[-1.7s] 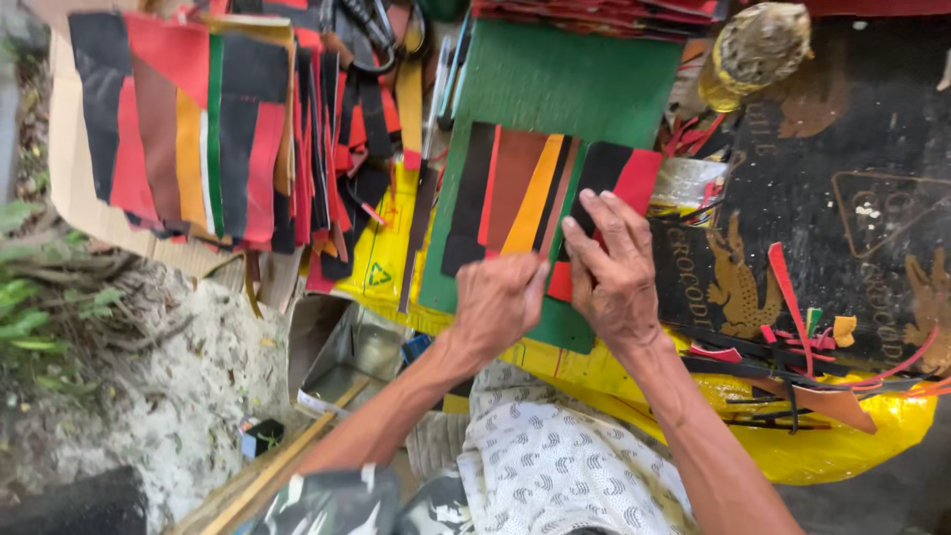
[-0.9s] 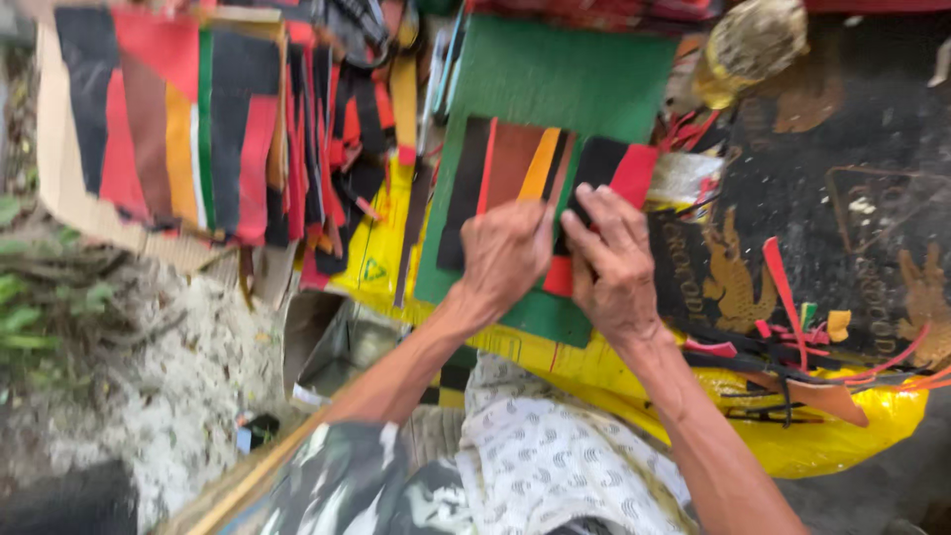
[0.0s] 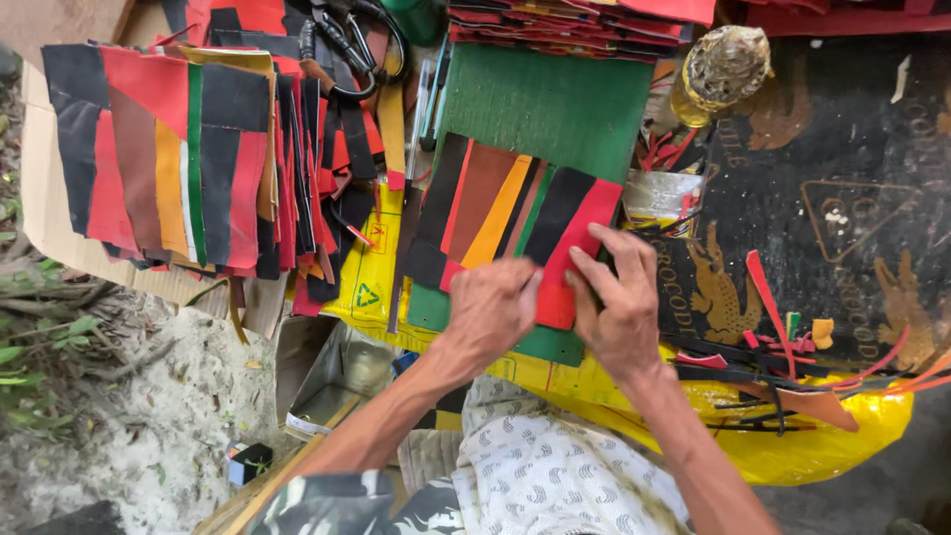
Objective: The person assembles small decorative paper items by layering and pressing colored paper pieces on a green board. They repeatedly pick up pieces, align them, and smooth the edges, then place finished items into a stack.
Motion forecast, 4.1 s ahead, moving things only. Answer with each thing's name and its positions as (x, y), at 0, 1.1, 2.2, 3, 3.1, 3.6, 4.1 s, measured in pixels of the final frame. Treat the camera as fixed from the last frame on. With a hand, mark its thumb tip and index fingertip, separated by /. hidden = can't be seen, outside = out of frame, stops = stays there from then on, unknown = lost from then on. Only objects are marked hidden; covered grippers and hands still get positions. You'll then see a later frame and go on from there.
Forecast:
patchwork panel with orange, tan and green stripes: (513, 235) (517, 247) (521, 219) (550, 262) (550, 262) (547, 266) (544, 270)
small red pressing tool: hidden hidden (401, 176) (445, 225) (488, 194) hidden hidden
left hand: (544, 261)/(532, 273) (587, 218)/(573, 225) (393, 188)/(394, 217) (453, 222)/(449, 248) (495, 192)/(481, 213) (515, 199)/(505, 210) (511, 201)/(497, 215)
right hand: (571, 278)/(571, 258) (587, 276)/(589, 265) (487, 275)/(456, 223) (612, 248)/(644, 199) (574, 246)/(570, 222) (535, 227)/(535, 215) (533, 226)/(534, 216)

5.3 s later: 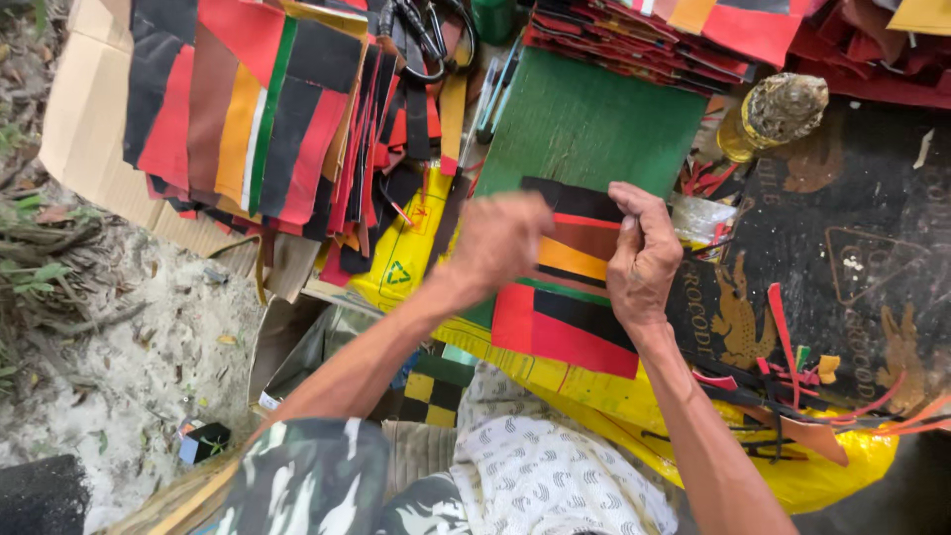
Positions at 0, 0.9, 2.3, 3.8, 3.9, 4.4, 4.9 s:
patchwork panel with orange, tan and green stripes: (576, 275) (596, 217) (568, 224) (581, 220) (590, 221) (597, 234) outside
small red pressing tool: hidden (429, 209) hidden (485, 213) (498, 193) (522, 190) (511, 113)
left hand: (543, 232)/(554, 240) (426, 218)/(427, 244) (597, 222)/(588, 227) (489, 213)/(476, 227) (505, 195)/(492, 206) (529, 194)/(509, 209) (513, 127)/(508, 152)
right hand: (632, 218)/(617, 196) (655, 242)/(677, 190) (613, 249)/(617, 238) (621, 287)/(633, 257) (658, 263)/(698, 225) (639, 259)/(654, 239) outside

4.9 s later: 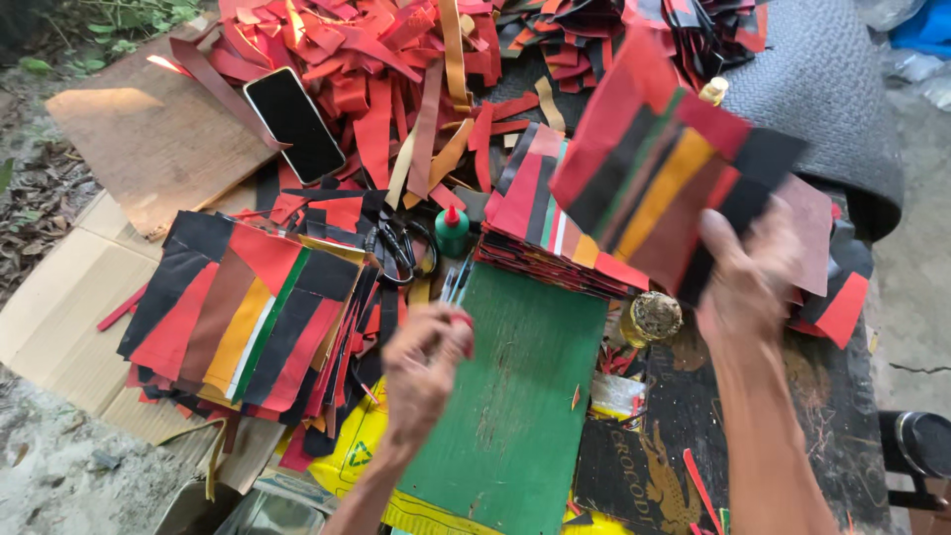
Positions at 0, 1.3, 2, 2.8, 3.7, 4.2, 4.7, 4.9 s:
patchwork panel with orange, tan and green stripes: (669, 171) (580, 205) stops
patchwork panel with orange, white and green stripes: (241, 312) (241, 312) (236, 310) (208, 307) (289, 319) (245, 320) (109, 330) (317, 419)
small red pressing tool: (461, 320) (478, 386) (472, 390) hidden (261, 454) (188, 364) (286, 376) (321, 380)
left hand: (463, 330)/(458, 348) (482, 391)/(473, 399) (482, 409)/(474, 397) (363, 407)/(374, 403) (271, 379)/(287, 382) (168, 359)/(192, 371) (98, 354)/(118, 371) (241, 462)/(246, 486)
right hand: (698, 219)/(737, 172) (448, 270)/(436, 240) (311, 322)/(333, 251) (279, 273)/(296, 257) (327, 258)/(316, 259) (299, 351)/(272, 301) (314, 383)/(259, 323) (502, 259)/(473, 236)

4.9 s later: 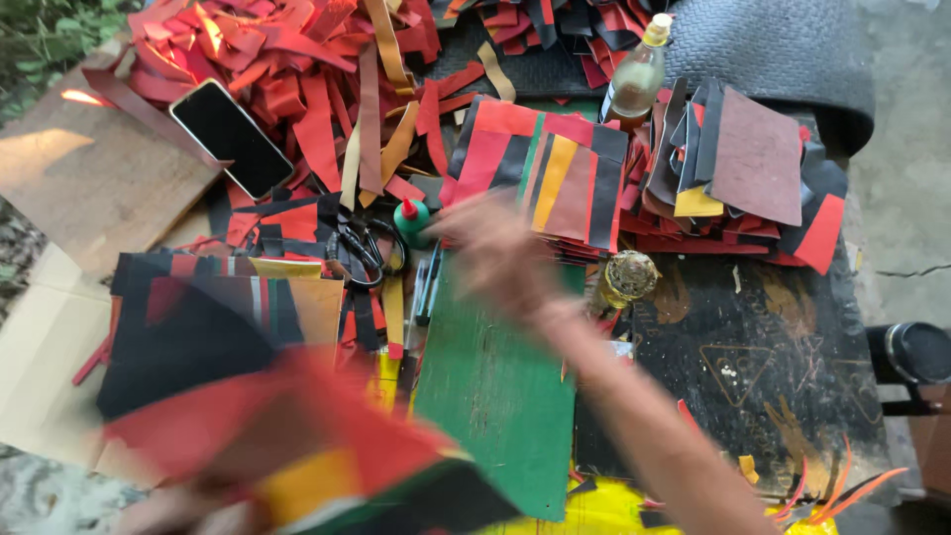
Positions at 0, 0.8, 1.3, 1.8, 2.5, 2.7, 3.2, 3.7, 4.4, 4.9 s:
patchwork panel with orange, tan and green stripes: (541, 174) (530, 173) (570, 191) (548, 275) (532, 281) (530, 281) (525, 281) (525, 285) (525, 284) (532, 273)
patchwork panel with orange, white and green stripes: (305, 438) (486, 400) (484, 410) stops
small red pressing tool: (309, 395) (435, 386) (442, 327) (438, 294) (398, 283) (396, 285) (392, 282) (389, 286) (395, 288) (406, 286)
left hand: (232, 496)/(244, 517) (440, 391)/(433, 396) (426, 326)/(442, 319) (425, 285)/(437, 288) (391, 282)/(409, 289) (389, 285)/(405, 295) (383, 276)/(397, 291) (381, 287)/(396, 292) (391, 278)/(404, 292) (389, 276)/(417, 265)
right hand: (464, 244)/(429, 226) (543, 174)/(543, 94) (584, 263)/(613, 227) (600, 341)/(588, 333) (576, 355)/(559, 346) (573, 357)/(555, 351) (559, 358)/(540, 353) (557, 364)/(535, 358) (553, 362)/(530, 360) (565, 329)/(559, 312)

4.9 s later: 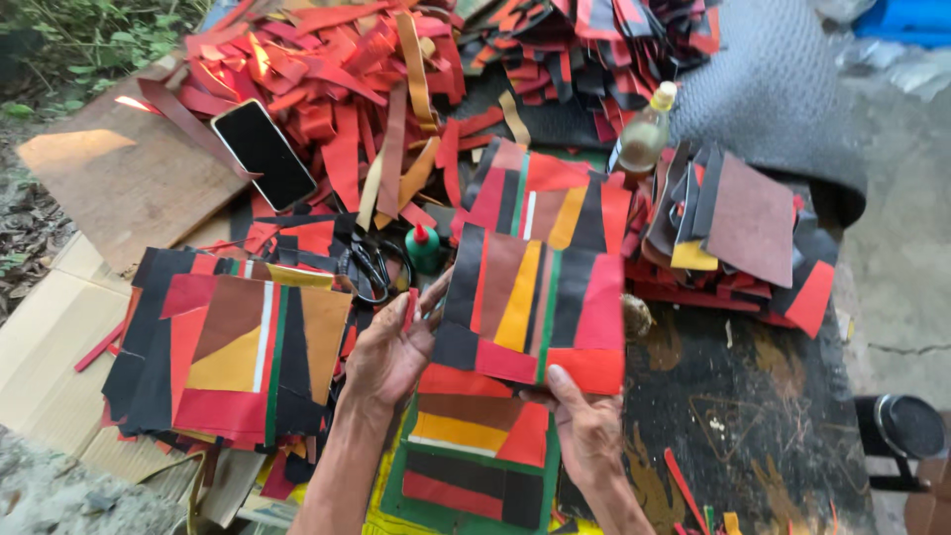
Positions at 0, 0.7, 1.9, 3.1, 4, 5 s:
patchwork panel with orange, tan and green stripes: (532, 308) (542, 210) (543, 259) stops
patchwork panel with orange, white and green stripes: (478, 438) (478, 438) (490, 431) (450, 424) stops
small red pressing tool: (410, 309) (382, 366) (428, 387) hidden hidden hidden
left hand: (395, 298)/(423, 291) (371, 352)/(390, 353) (422, 397)/(431, 393) (490, 432)/(479, 448) (502, 401)/(493, 411) (514, 386)/(505, 397)
right hand: (560, 367)/(555, 351) (566, 253)/(559, 247) (557, 452)/(565, 421) (513, 441)/(512, 431) (509, 445)/(509, 435) (508, 449)/(508, 435)

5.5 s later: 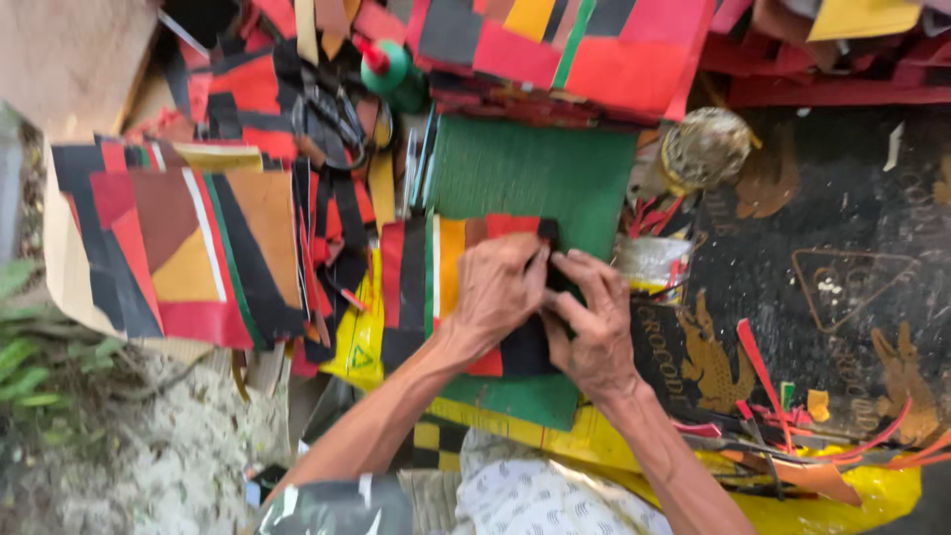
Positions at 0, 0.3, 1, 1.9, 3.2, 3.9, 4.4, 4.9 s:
left hand: (548, 237)/(538, 247) (549, 235)/(534, 251) (546, 236)/(536, 249) (526, 285)/(511, 299) (518, 290)/(508, 305) (530, 264)/(514, 281) (523, 286)/(502, 306) (453, 368)/(441, 372)
right hand: (545, 308)/(548, 299) (546, 306)/(548, 297) (548, 300)/(552, 293) (548, 293)/(555, 293) (550, 287)/(554, 288) (550, 286)/(553, 284) (549, 287)/(555, 285) (524, 252)/(532, 185)

